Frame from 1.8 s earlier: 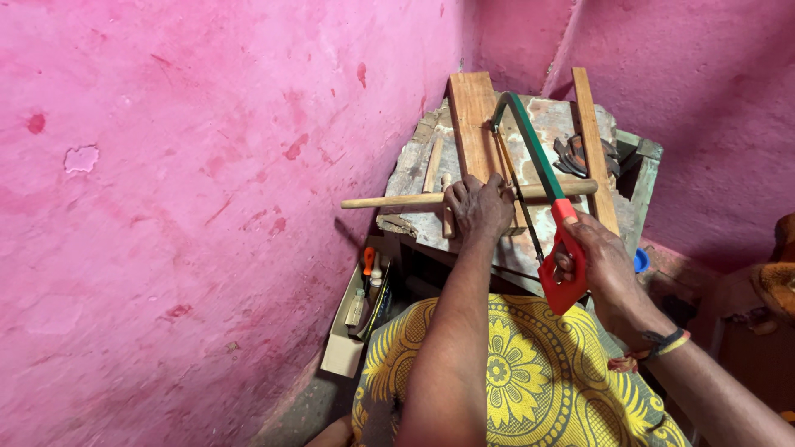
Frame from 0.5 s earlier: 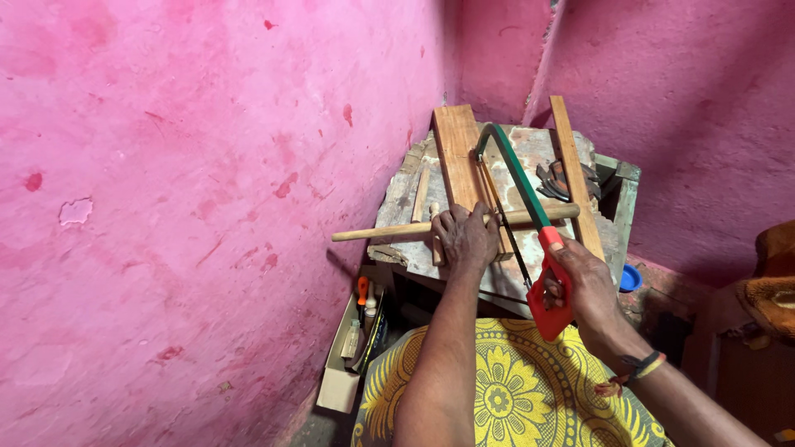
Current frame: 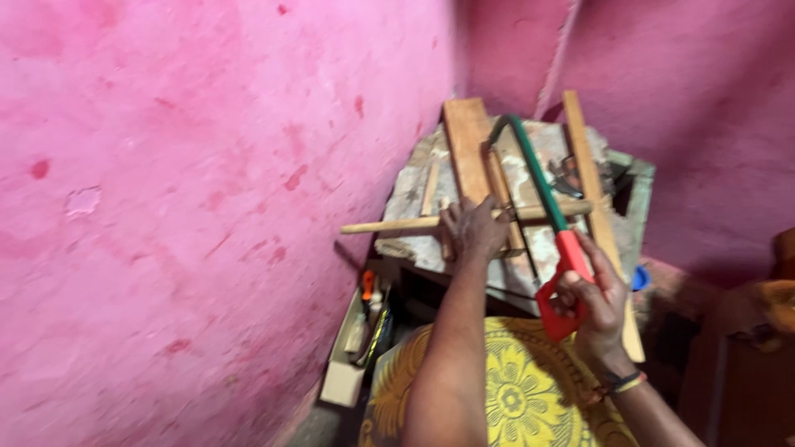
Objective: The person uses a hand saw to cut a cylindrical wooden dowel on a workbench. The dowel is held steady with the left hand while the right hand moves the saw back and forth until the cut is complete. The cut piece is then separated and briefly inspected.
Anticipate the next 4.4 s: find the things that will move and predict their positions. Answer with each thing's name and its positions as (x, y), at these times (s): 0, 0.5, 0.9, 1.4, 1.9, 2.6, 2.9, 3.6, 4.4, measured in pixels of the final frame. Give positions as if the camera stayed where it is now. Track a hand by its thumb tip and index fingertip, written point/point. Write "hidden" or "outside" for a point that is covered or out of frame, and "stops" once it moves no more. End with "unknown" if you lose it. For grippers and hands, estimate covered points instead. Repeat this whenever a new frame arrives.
hacksaw with green frame and red handle: (554, 216) (544, 213) (544, 205) (550, 201) (557, 206) stops
long narrow wooden slat: (596, 209) (596, 209) (596, 209) (596, 209) (596, 209) (672, 133) (756, 305) (723, 296) (723, 296)
right hand: (571, 274)/(573, 227) (566, 264)/(569, 233) (567, 255)/(568, 226) (571, 253)/(572, 221) (584, 268)/(577, 245) (648, 291)/(629, 292) (738, 280)/(712, 275) (576, 261)/(589, 228) (611, 254)/(593, 226)

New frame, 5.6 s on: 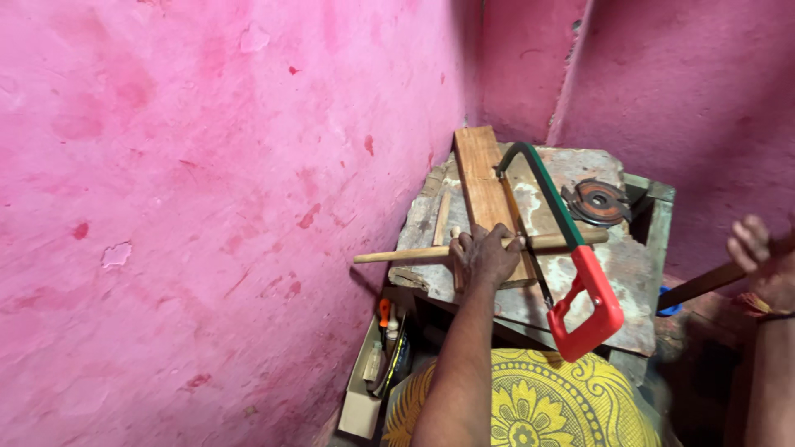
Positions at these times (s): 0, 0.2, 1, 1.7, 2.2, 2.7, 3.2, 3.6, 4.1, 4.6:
long narrow wooden slat: (720, 276) outside (758, 270) outside outside hidden hidden hidden hidden hidden
right hand: (768, 211)/(740, 209) outside/(759, 214) (672, 327)/(680, 323) outside (774, 377)/(748, 365) outside (582, 298)/(599, 262) outside outside outside

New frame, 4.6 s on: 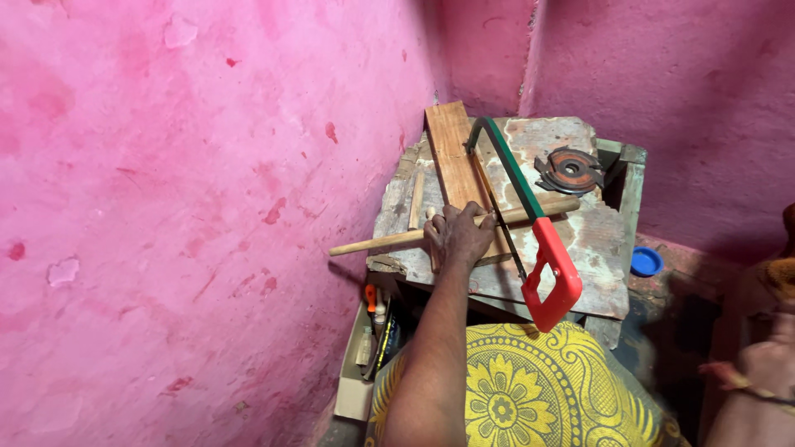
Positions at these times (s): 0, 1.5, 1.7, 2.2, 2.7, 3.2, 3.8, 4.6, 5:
hacksaw with green frame and red handle: (532, 206) (532, 206) (532, 206) (532, 206) (503, 206) (501, 195) (501, 196) (516, 221) (507, 200)
long narrow wooden slat: hidden (587, 213) (576, 219) (569, 220) stops
right hand: outside (592, 295)/(618, 273) (588, 291)/(612, 278) (576, 270)/(595, 238) (518, 258)/(528, 229) (520, 238)/(524, 213) (520, 242)/(524, 216) (536, 274)/(538, 246) (525, 245)/(528, 222)

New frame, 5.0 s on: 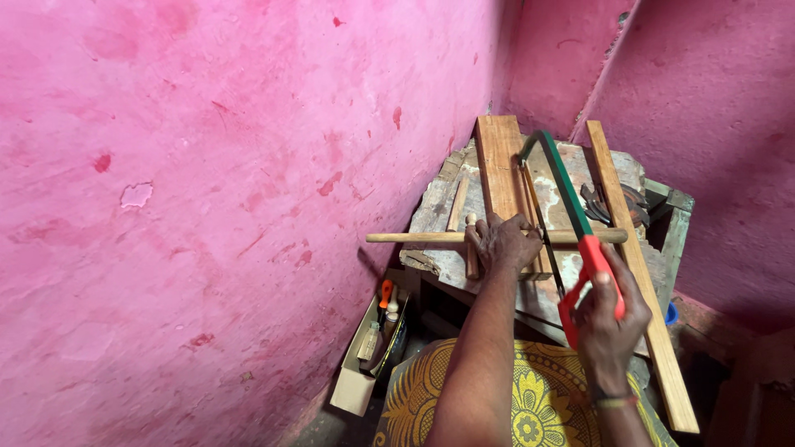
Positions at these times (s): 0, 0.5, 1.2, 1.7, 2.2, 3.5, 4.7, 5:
hacksaw with green frame and red handle: (579, 222) (581, 214) (583, 222) (579, 211) (586, 230) (589, 236) (590, 249) (579, 210)
right hand: (603, 272)/(605, 249) (605, 264)/(606, 240) (610, 272)/(612, 247) (604, 259)/(606, 236) (610, 283)/(613, 258) (616, 296)/(618, 268) (617, 310)/(619, 282) (602, 261)/(603, 238)

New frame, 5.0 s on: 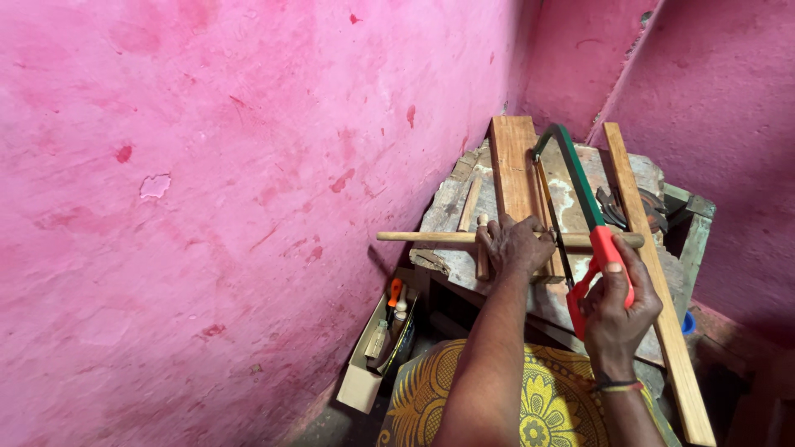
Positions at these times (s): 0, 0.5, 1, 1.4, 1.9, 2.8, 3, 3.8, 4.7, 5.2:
hacksaw with green frame and red handle: (593, 212) (595, 229) (599, 245) (589, 219) (583, 199) (592, 231) (588, 221) (584, 203) (589, 226) (581, 200)
right hand: (615, 264)/(616, 241) (620, 285)/(623, 260) (626, 307)/(628, 279) (613, 269)/(615, 245) (604, 244)/(608, 220) (617, 289)/(620, 262) (613, 274)/(617, 249) (609, 252)/(611, 228) (615, 279)/(617, 253) (608, 247)/(606, 223)

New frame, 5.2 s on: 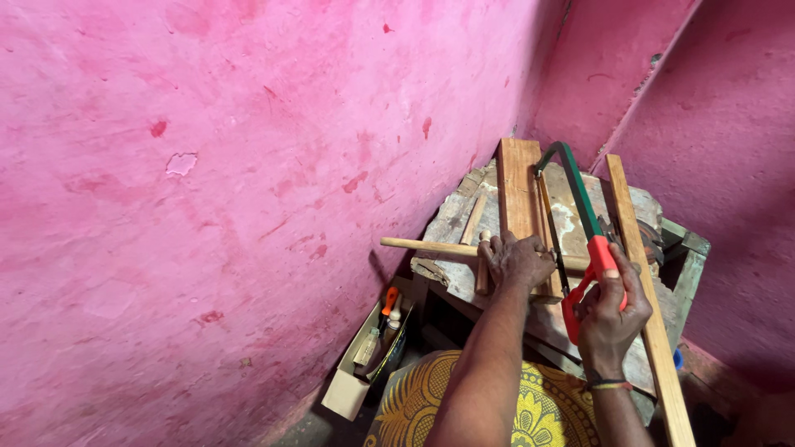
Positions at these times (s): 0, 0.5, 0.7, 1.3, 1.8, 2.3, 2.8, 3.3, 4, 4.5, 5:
hacksaw with green frame and red handle: (590, 225) (595, 243) (590, 225) (586, 223) (593, 243) (600, 270) (597, 256) (590, 223) (583, 224) (586, 232) (595, 256)
right hand: (613, 273)/(612, 249) (619, 294)/(620, 270) (614, 274)/(613, 249) (608, 269)/(608, 246) (616, 295)/(618, 269) (627, 329)/(627, 301) (622, 312)/(623, 286) (614, 272)/(613, 248) (609, 273)/(607, 247) (611, 287)/(610, 257) (621, 308)/(620, 283)

